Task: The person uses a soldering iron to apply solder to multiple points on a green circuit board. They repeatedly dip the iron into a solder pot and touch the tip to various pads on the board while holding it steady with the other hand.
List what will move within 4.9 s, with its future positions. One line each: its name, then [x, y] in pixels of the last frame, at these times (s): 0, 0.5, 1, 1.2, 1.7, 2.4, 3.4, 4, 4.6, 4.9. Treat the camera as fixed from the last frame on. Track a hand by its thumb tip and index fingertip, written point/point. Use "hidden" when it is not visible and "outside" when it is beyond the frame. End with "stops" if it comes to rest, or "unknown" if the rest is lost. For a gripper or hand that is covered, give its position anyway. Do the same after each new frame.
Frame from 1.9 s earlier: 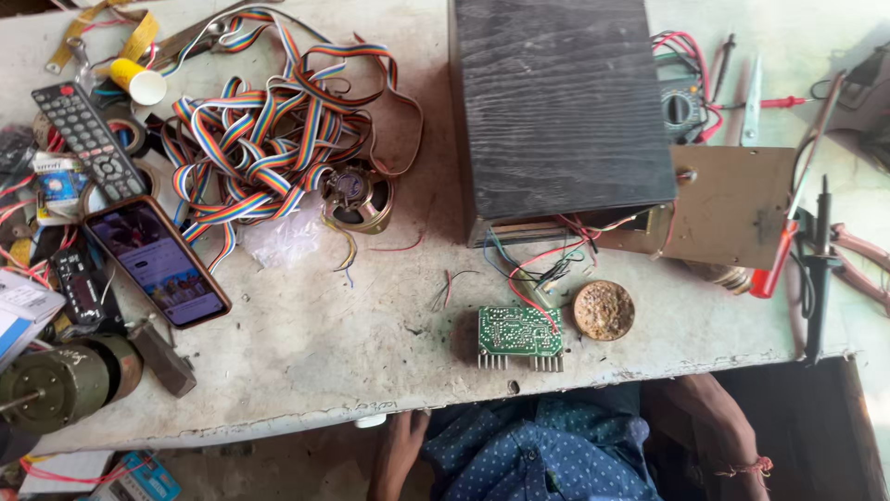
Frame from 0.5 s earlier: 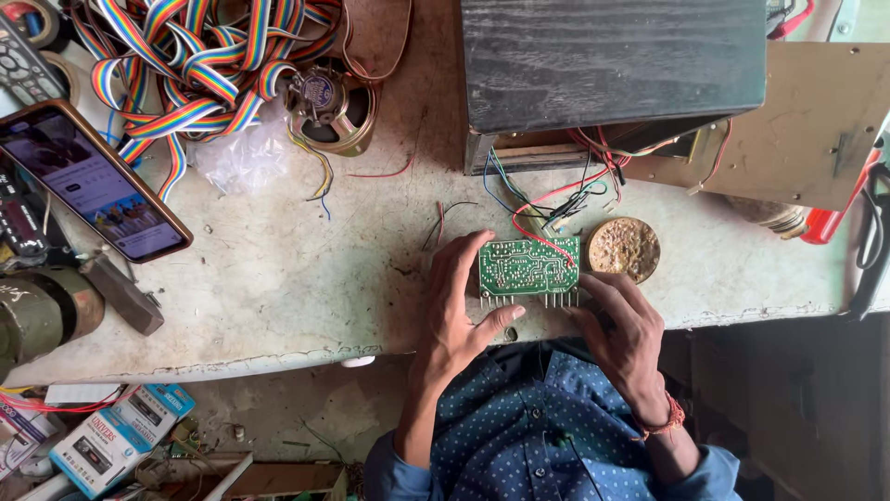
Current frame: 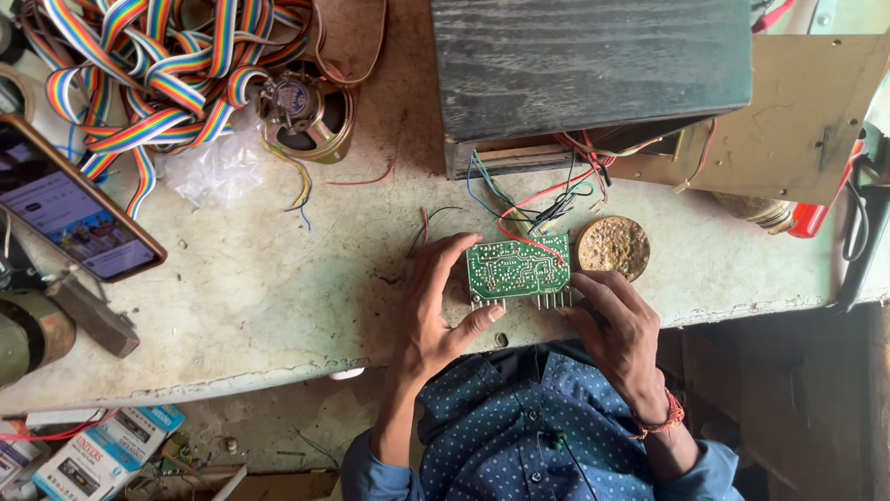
right hand: [569, 310]/[575, 278] [569, 312]/[573, 277] [564, 312]/[575, 275] [563, 313]/[575, 278] [565, 309]/[576, 275] [566, 306]/[576, 271] [545, 266]/[554, 262] [568, 266]/[571, 253] [590, 250]/[593, 241] [749, 261]/[760, 257]

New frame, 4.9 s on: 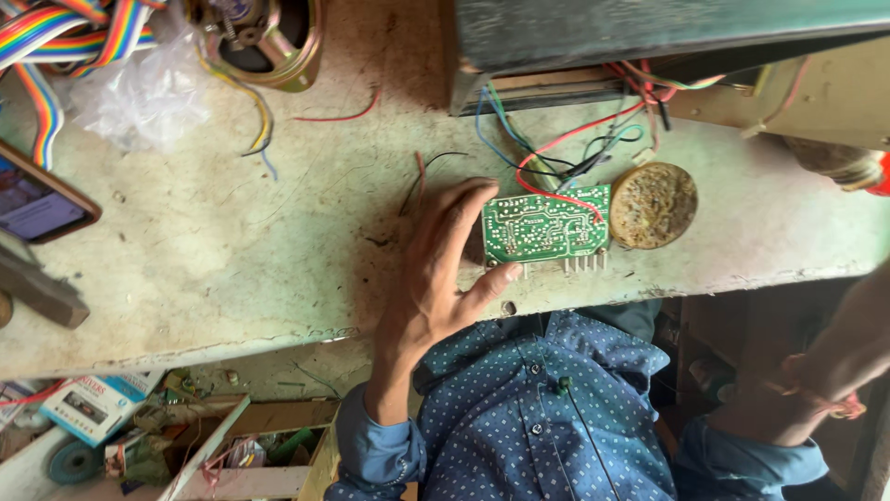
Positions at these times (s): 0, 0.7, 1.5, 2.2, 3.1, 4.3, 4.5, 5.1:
soldering iron: hidden hidden hidden [726, 304] [694, 348] [686, 337] [704, 343] [696, 333]
left hand: [518, 264]/[490, 186] [551, 213]/[591, 198] [557, 238]/[587, 221] [578, 237]/[586, 215] [562, 235]/[586, 218] [562, 213]/[592, 208] [561, 214]/[590, 207] [566, 235]/[593, 215]
right hand: [820, 225]/[833, 220] outside/[868, 292] [879, 384]/[810, 356] [747, 311]/[740, 309] [717, 376]/[737, 358] [691, 371]/[706, 335] [718, 378]/[731, 343] [719, 365]/[732, 332]

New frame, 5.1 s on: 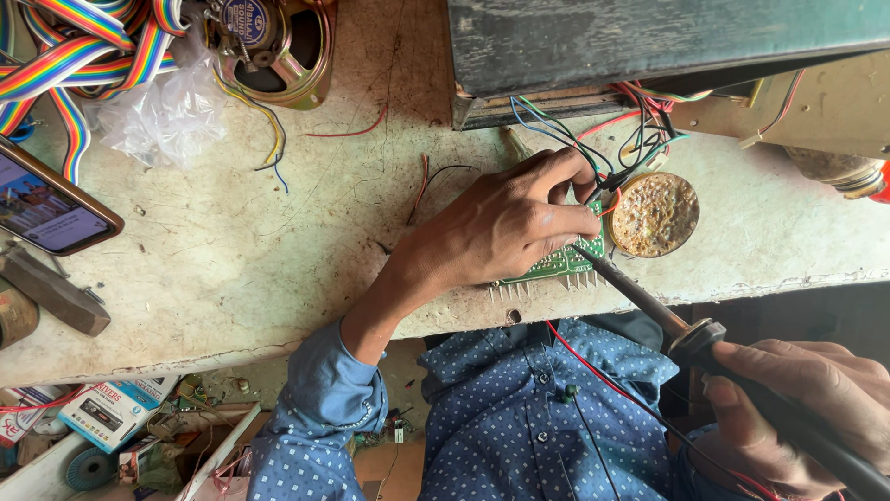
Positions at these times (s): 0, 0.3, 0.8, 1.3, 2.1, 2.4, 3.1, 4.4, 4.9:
green circuit board: [551, 246] [550, 247] [549, 246] [554, 249] [547, 245] [547, 245] [565, 220] [591, 55] [567, 120]
soldering iron: [699, 342] [701, 339] [720, 339] [820, 331] [812, 341] [808, 314] [774, 288] [775, 296] [751, 286]
black wooden box: [661, 47] [661, 47] [661, 47] [661, 47] [661, 47] [661, 47] [661, 47] outside outside
left hand: [568, 246]/[593, 227] [561, 243]/[591, 231] [567, 227]/[592, 217] [579, 246]/[594, 227] [523, 189]/[505, 186] [498, 190]/[495, 173] [546, 259]/[551, 178] [579, 105]/[559, 1] [551, 174]/[539, 79]
right hand: [723, 374]/[735, 341] [724, 371]/[731, 337] [767, 348]/[772, 340] [870, 381]/[841, 356] [863, 391]/[834, 363] [851, 353]/[820, 336] [829, 318]/[799, 311] [834, 329]/[805, 319] [809, 325]/[775, 300]

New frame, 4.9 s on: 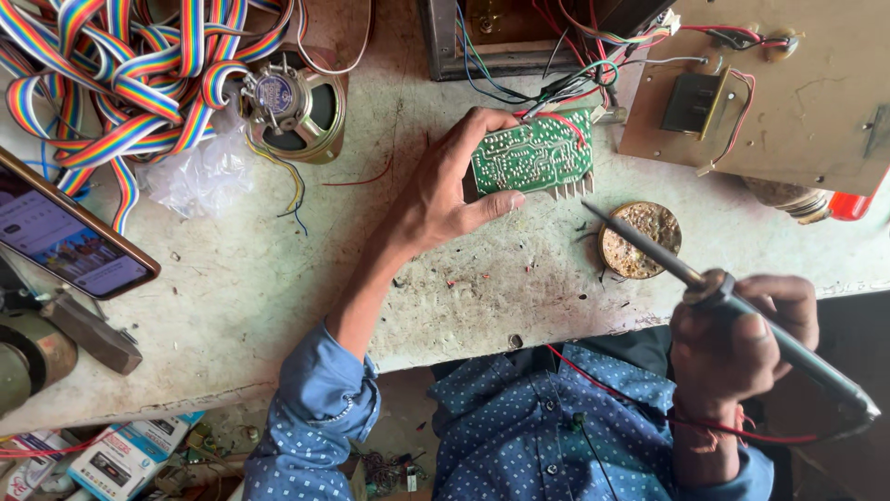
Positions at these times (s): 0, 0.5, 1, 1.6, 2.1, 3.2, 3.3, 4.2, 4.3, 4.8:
green circuit board: [531, 154] [526, 157] [533, 162] [536, 168] stops
soldering iron: [715, 292] [669, 269] [673, 269] [640, 272] [638, 262] [645, 231] [647, 230] [645, 240] stops
left hand: [526, 200]/[512, 126] [519, 203]/[505, 128] [482, 186]/[514, 140] [484, 158]/[507, 143] [491, 164]/[509, 143] [502, 171]/[519, 144] stops
right hand: [766, 321]/[740, 305] [728, 292]/[696, 274] [731, 298]/[704, 276] [693, 303]/[673, 273] [691, 277]/[666, 266] [700, 233]/[670, 241] [702, 232]/[671, 242] [701, 249]/[671, 250] [703, 250]/[675, 247] [704, 243]/[665, 253]

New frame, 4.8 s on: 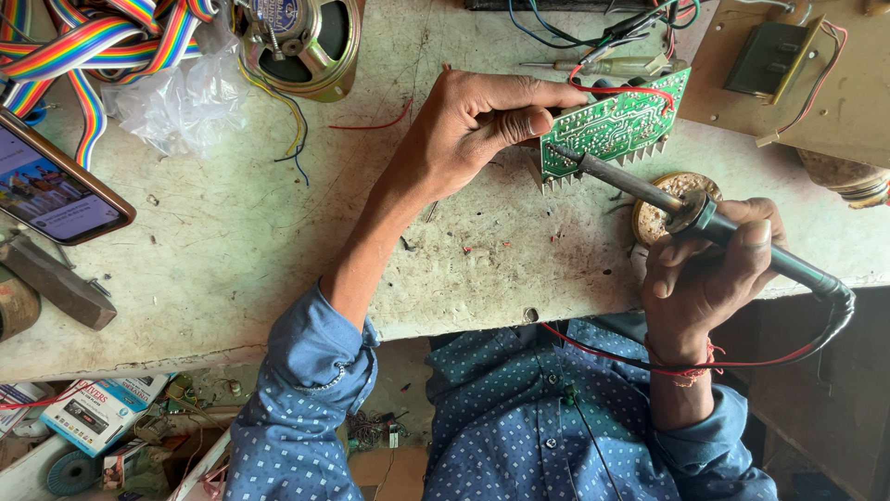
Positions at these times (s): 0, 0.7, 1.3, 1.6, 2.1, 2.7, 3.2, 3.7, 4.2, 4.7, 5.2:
soldering iron: [695, 216] [697, 214] [696, 213] [693, 213] [693, 216] [697, 220] [692, 215] [696, 215] [695, 215] [696, 216] [812, 272]
right hand: [768, 227]/[715, 234] [771, 229]/[725, 229] [762, 221]/[721, 229] [762, 222]/[719, 230] [762, 231]/[719, 229] [771, 242]/[723, 235] [762, 230]/[718, 233] [761, 227]/[725, 231] [758, 226]/[728, 231] [763, 227]/[725, 231] [814, 285]/[803, 285]

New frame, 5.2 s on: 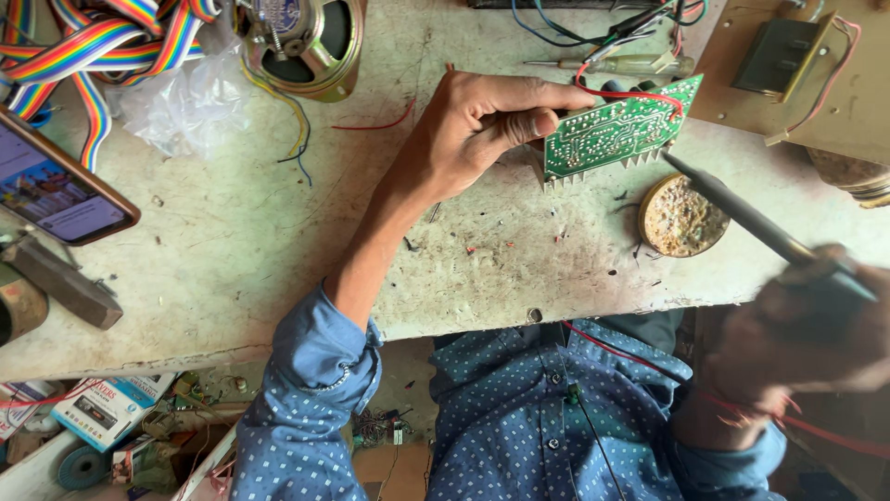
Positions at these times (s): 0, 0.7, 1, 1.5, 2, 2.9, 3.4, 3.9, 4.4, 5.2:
soldering iron: [820, 270] [799, 296] [798, 296] [800, 295] [809, 293] [795, 289] [802, 282] [710, 239] stops
right hand: [822, 283]/[811, 284] [862, 328]/[809, 310] [856, 326]/[815, 305] [863, 325]/[810, 306] [870, 324]/[819, 307] [861, 313]/[804, 311] [878, 302]/[839, 296] [779, 264]/[745, 248] [776, 253]/[736, 243] [781, 255]/[747, 234]

